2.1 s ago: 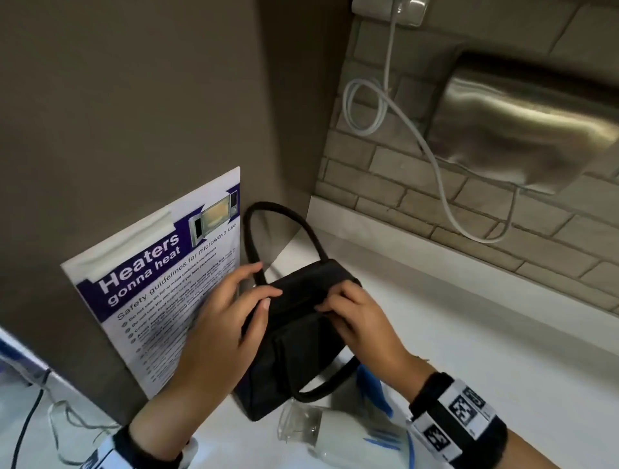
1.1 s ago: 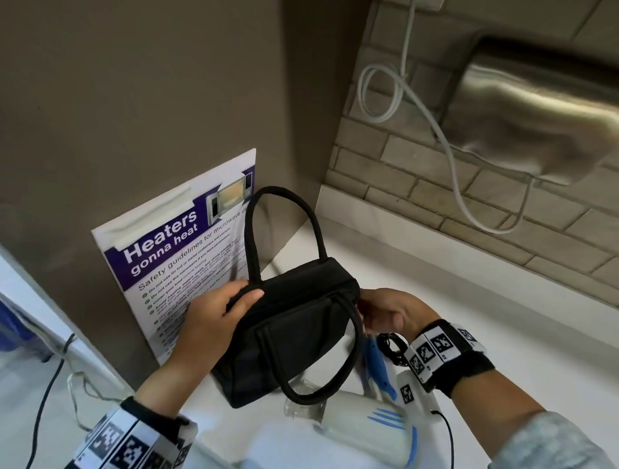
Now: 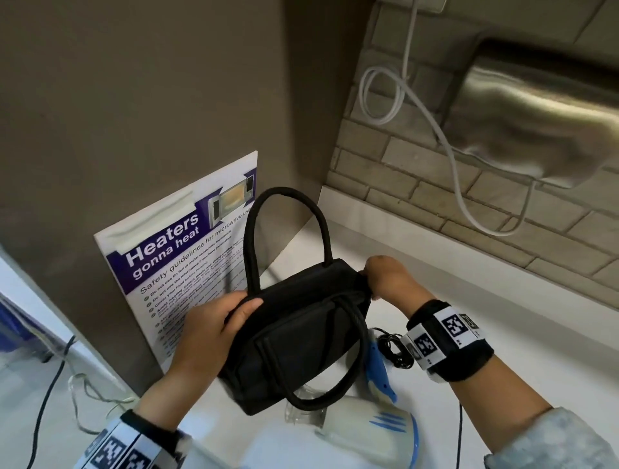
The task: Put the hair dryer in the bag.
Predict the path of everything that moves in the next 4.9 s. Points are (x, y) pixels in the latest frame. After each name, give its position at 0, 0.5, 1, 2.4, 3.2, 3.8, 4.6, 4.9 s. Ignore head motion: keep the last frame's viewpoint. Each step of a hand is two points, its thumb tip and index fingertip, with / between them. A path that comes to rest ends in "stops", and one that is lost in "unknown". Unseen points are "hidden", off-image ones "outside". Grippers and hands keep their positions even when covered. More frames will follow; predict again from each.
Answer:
black handbag: (295, 331) (296, 327) (297, 313) (292, 310) (327, 308) stops
white and blue hair dryer: (362, 425) (362, 425) (362, 425) (362, 425) (362, 425) (374, 433) (406, 400) (389, 351)
left hand: (259, 305)/(260, 315) (269, 308)/(266, 316) (272, 294)/(268, 307) (265, 254)/(265, 282) (362, 371)/(378, 366) (344, 447)/(398, 401) (408, 371)/(428, 382) (395, 312)/(403, 330)
right hand: (367, 281)/(369, 286) (355, 276)/(355, 277) (335, 274)/(325, 260) (314, 345)/(291, 324) (407, 331)/(399, 315) (404, 360)/(390, 340) (426, 378)/(404, 348) (432, 385)/(425, 339)

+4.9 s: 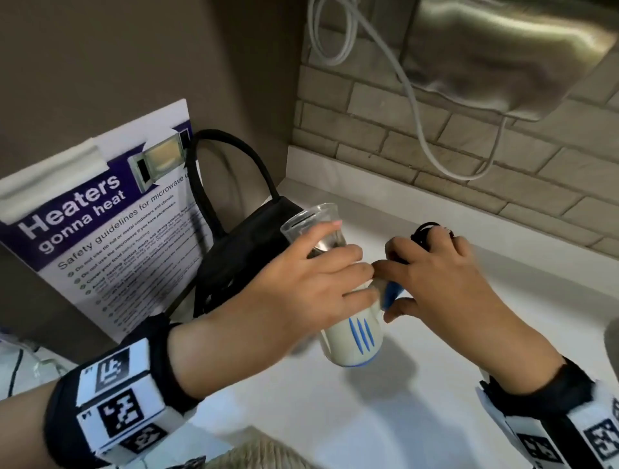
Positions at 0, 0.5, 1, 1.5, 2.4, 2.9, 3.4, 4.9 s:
black handbag: (244, 253) (244, 253) (244, 253) (244, 253) (265, 293) (259, 273) (247, 266) (254, 270)
white and blue hair dryer: (343, 305) (337, 250) (327, 253) (331, 234) (248, 297) (257, 289) (244, 282) (244, 282)
left hand: (346, 264)/(358, 282) (327, 241)/(354, 218) (345, 261)/(322, 213) (337, 247)/(327, 189) (234, 249)/(253, 228) (229, 259)/(247, 225) (219, 266)/(223, 235) (225, 294)/(218, 314)
right hand: (394, 333)/(387, 290) (328, 284)/(329, 270) (322, 295)/(323, 263) (343, 266)/(342, 241) (280, 289)/(286, 289) (283, 299)/(284, 288) (271, 262)/(296, 277) (241, 275)/(252, 282)

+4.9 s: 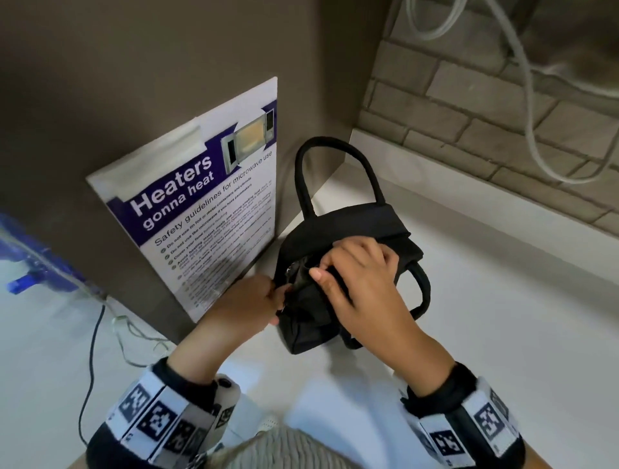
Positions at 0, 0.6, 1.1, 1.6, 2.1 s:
black handbag: (334, 266) (337, 269) (347, 261) (358, 256) (352, 264)
left hand: (289, 282)/(279, 299) (289, 304)/(287, 312) (288, 290)/(281, 301) (316, 291)/(312, 276) (313, 294)/(301, 289)
right hand: (317, 268)/(324, 276) (319, 279)/(323, 288) (296, 293)/(298, 267) (321, 265)/(317, 261) (384, 225)/(381, 222)

